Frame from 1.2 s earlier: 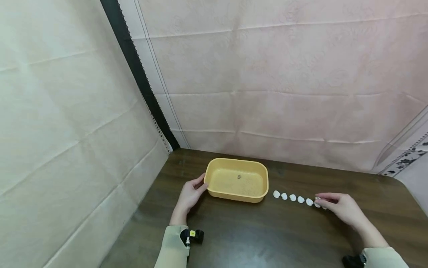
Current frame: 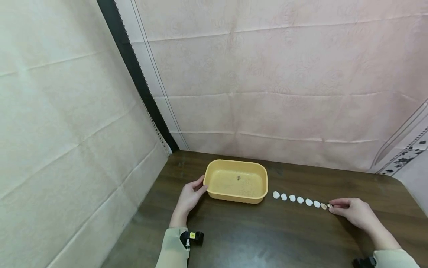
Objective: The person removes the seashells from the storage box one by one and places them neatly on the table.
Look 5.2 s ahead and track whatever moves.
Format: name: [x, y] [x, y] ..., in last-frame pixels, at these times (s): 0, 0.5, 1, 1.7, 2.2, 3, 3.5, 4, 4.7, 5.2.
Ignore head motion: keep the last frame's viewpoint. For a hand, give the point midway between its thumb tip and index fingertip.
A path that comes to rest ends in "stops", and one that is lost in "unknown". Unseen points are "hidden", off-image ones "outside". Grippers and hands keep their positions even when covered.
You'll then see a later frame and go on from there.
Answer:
right hand: [327, 205] [326, 206] [327, 207] [328, 203] [295, 189] [241, 178] [238, 178] stops

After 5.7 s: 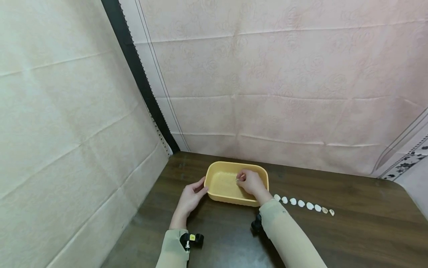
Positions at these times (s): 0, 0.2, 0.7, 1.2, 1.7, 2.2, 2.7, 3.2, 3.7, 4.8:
tiny brownish seashell: [237, 180] [237, 179] [236, 174] [241, 172] [245, 171] [260, 173] [296, 185] [333, 202] [339, 211] [337, 213]
right hand: [236, 181] [236, 180] [234, 175] [240, 174] [243, 171] [258, 173] [293, 184] [329, 203] [337, 209] [336, 210]

